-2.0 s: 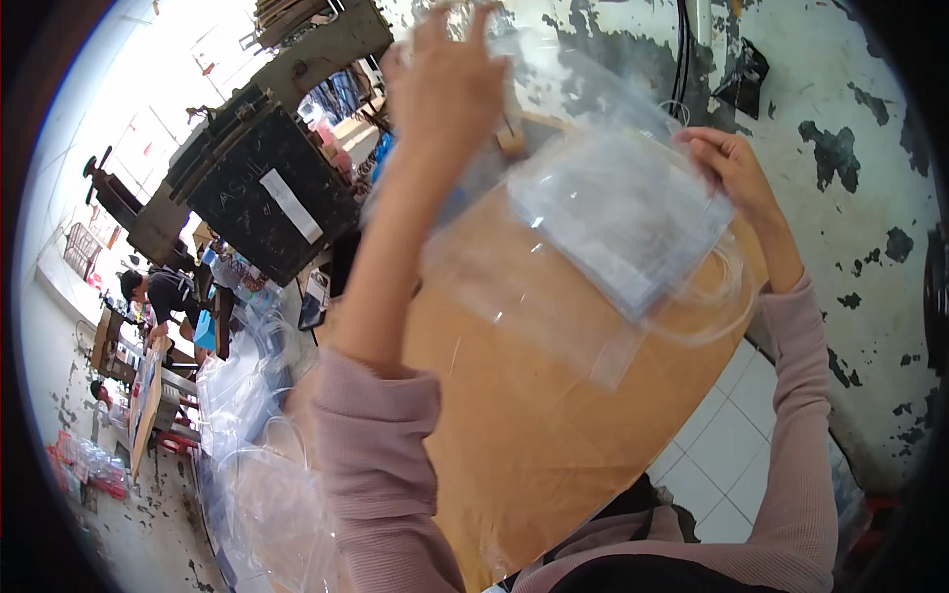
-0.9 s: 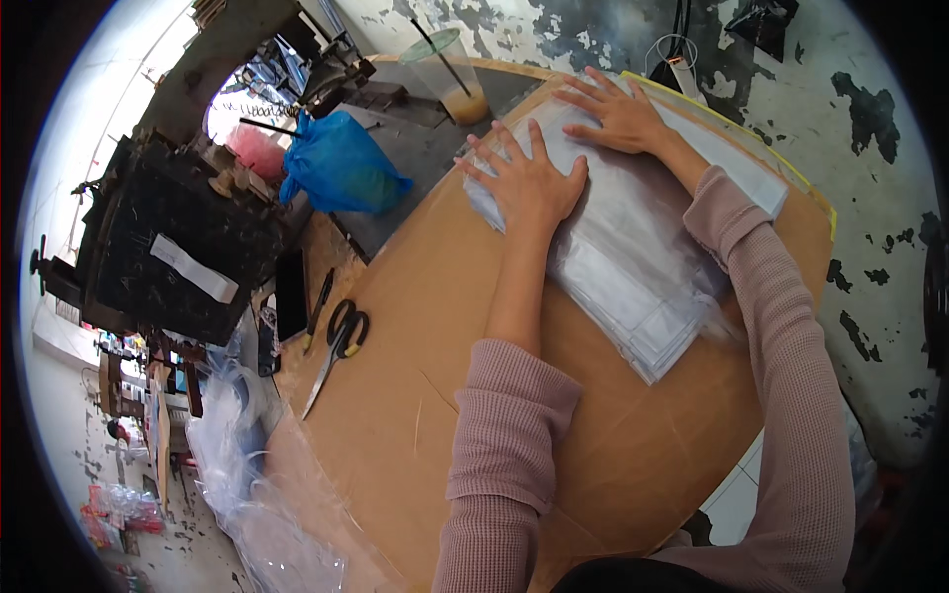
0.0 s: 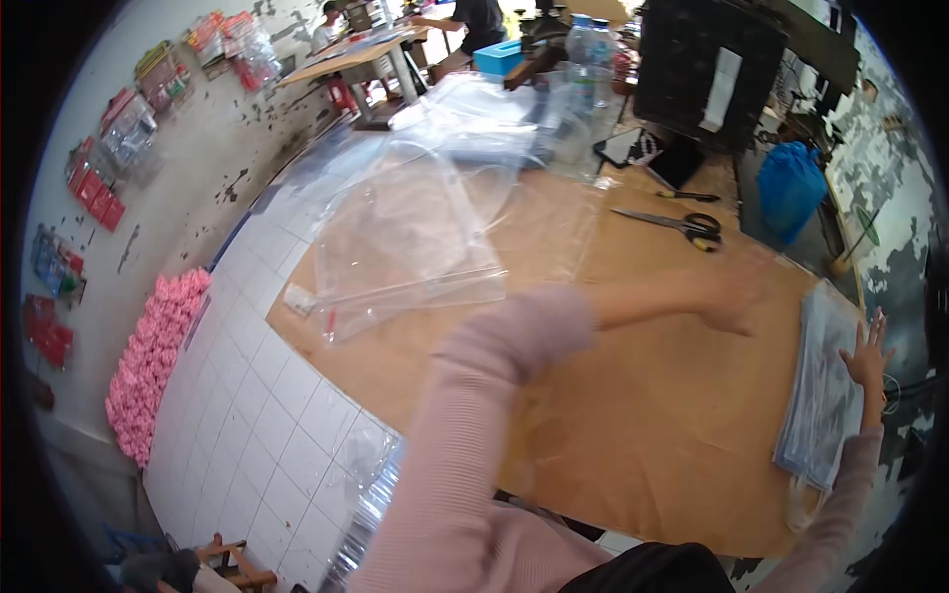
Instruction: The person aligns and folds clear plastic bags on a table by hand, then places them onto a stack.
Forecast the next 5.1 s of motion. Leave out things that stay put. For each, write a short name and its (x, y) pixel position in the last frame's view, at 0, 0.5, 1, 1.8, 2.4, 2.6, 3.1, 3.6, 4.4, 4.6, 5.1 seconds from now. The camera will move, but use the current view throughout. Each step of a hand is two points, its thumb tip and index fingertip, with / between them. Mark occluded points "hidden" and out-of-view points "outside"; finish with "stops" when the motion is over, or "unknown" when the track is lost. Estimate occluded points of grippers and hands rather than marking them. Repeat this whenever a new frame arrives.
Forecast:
clear plastic bag with handles: (408, 245) (400, 256) (530, 338) (463, 292) (481, 243) (485, 245) (501, 198) (447, 164) (673, 408) stops
left hand: (742, 336)/(760, 284) (430, 317)/(434, 299) (467, 404)/(460, 382) (375, 246)/(367, 235) (422, 254)/(387, 239) (434, 242)/(402, 230) (348, 163)/(340, 150) outside (598, 341)/(597, 311) (601, 329)/(611, 332) (640, 311)/(634, 316)
right hand: (847, 350)/(861, 326) (595, 361)/(586, 295) (637, 428)/(643, 417) (622, 360)/(694, 323) (557, 248)/(575, 169) (577, 369)/(596, 282) (682, 270)/(679, 205) (667, 280)/(675, 300) (721, 391)/(754, 355) (704, 393)/(735, 356) (703, 399)/(733, 359)

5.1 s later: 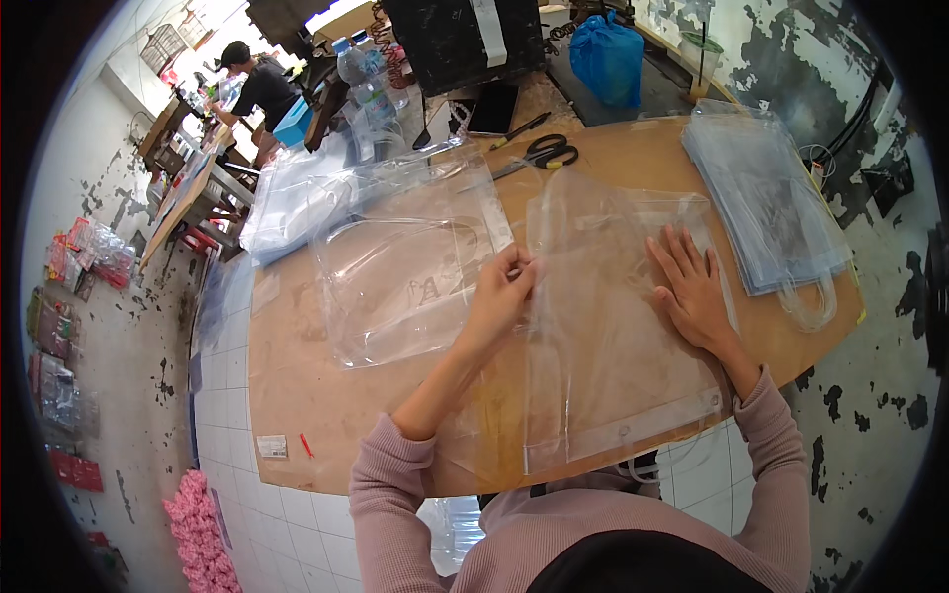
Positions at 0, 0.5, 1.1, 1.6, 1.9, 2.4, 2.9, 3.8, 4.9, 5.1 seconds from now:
clear plastic bag with handles: (626, 323) (641, 334) (602, 329) (569, 299) (584, 330) (587, 337) (582, 339) (568, 316) (621, 335) (630, 332)
left hand: (540, 261)/(538, 269) (526, 227)/(531, 235) (525, 227)/(530, 237) (435, 224)/(435, 219) (520, 407)/(517, 376) (590, 433)/(583, 419) (547, 415)/(543, 406) (553, 439)/(534, 387) (516, 389)/(521, 333) (529, 372)/(525, 327)
right hand: (650, 292)/(653, 240) (645, 259)/(630, 214) (565, 215)/(561, 211) (533, 416)/(540, 388) (548, 445)/(569, 429) (564, 449)/(590, 405) (627, 415)/(639, 385) (595, 445)/(572, 426) (714, 436)/(726, 447) (722, 446)/(732, 455)

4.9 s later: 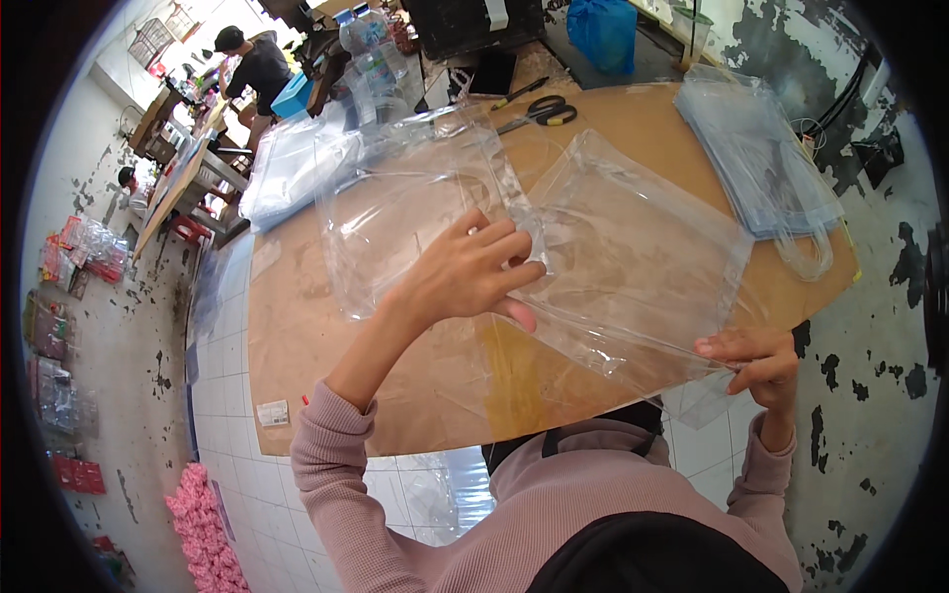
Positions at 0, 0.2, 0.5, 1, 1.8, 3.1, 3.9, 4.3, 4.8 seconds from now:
clear plastic bag with handles: (630, 267) (639, 265) (651, 269) (633, 264) (614, 255) (598, 250) (606, 259) (601, 267) (603, 276)
left hand: (529, 326)/(532, 269) (541, 309)/(535, 263) (559, 293)/(561, 272) (535, 299)/(577, 278) (479, 270)/(467, 225) (610, 372)/(612, 334) (587, 390)/(598, 362) (570, 408)/(581, 374) (467, 214)/(474, 216)
right hand: (728, 371)/(740, 381) (735, 383)/(746, 391) (730, 409)/(744, 362) (694, 387)/(690, 363) (669, 367)/(645, 334) (670, 422)/(659, 408) (476, 203)/(473, 193) (469, 211)/(470, 200) (480, 213)/(471, 194)

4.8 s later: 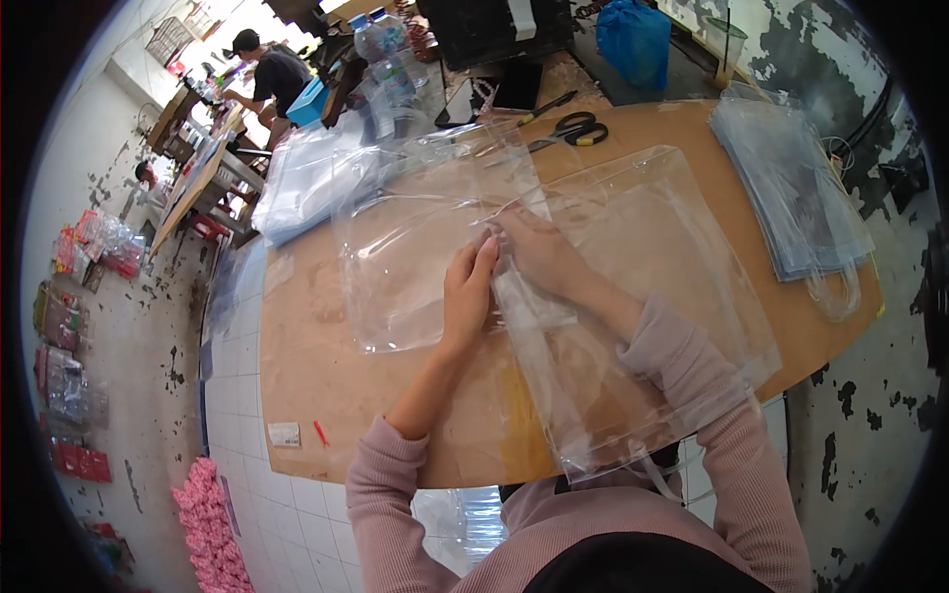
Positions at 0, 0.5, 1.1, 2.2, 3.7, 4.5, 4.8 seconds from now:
clear plastic bag with handles: (630, 311) (624, 316) (625, 302) (614, 305) (594, 311) (586, 295) (596, 295)
left hand: (490, 241)/(497, 241) (507, 256)/(506, 248) (498, 249)/(502, 242) (482, 249)/(465, 221) (456, 245)/(473, 252) (466, 211)/(442, 191) (558, 221)/(533, 169)
right hand: (503, 238)/(495, 217) (523, 252)/(504, 223) (618, 214)/(611, 187) (596, 271)/(605, 220) (676, 178)/(655, 179) (654, 189)/(660, 163) (603, 187)/(611, 135)

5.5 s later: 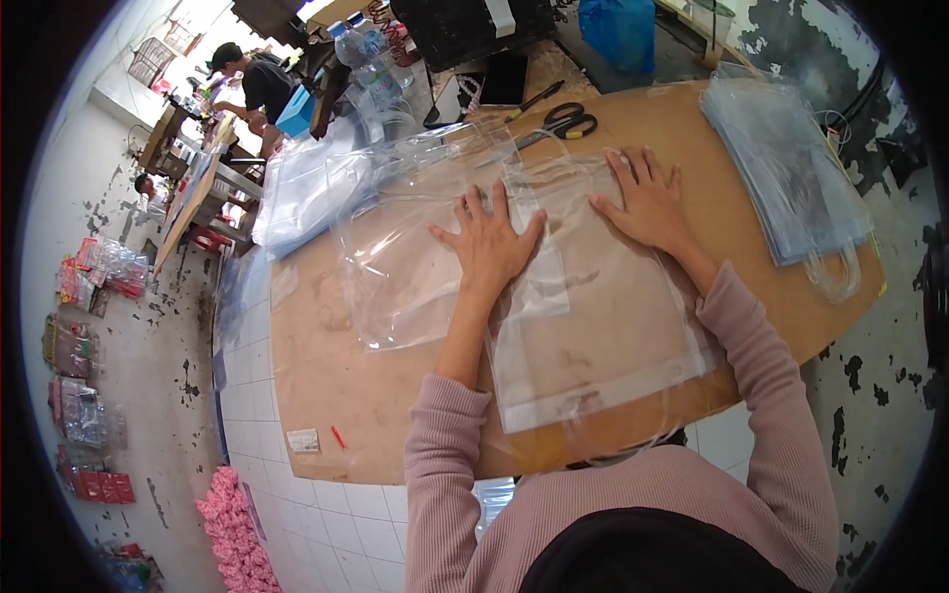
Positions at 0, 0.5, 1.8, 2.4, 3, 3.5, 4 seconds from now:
clear plastic bag with handles: (593, 289) (606, 293) (790, 159) stops
clear plastic bag with handles: (430, 249) (430, 249) (430, 249) (446, 237) (523, 263) (584, 272) (535, 248)
left hand: (543, 212)/(495, 178) (505, 345)/(481, 316) (683, 291)/(675, 217) (452, 296)/(449, 294) (459, 301)/(435, 306) (740, 449)/(725, 432) (603, 428)/(572, 394)
right hand: (602, 194)/(621, 148) (704, 307)/(701, 269) (854, 175)/(843, 148) (641, 271)/(630, 263) (687, 282)/(663, 278) (594, 344)/(565, 318) (411, 218)/(421, 172)

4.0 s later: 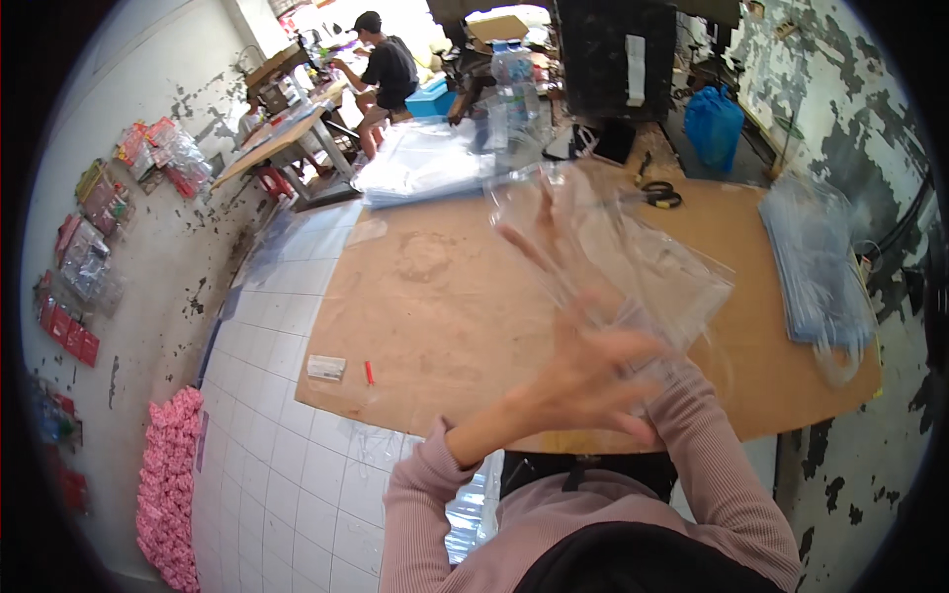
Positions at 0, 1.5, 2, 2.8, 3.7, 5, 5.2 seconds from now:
clear plastic bag with handles: (608, 267) (615, 253) (590, 272) (593, 260) (582, 265) (602, 268) (602, 268)
left hand: (644, 401)/(633, 354) (534, 244)/(542, 242) (482, 291)/(488, 261) (495, 271)/(503, 282) (487, 209)/(488, 199) (534, 335)/(527, 326) (531, 332)/(507, 303)
right hand: (517, 211)/(541, 177) (542, 224)/(552, 188) (597, 201)/(600, 174) (493, 217)/(490, 194) (493, 208)/(484, 188) (547, 302)/(533, 274) (554, 298)/(543, 268)

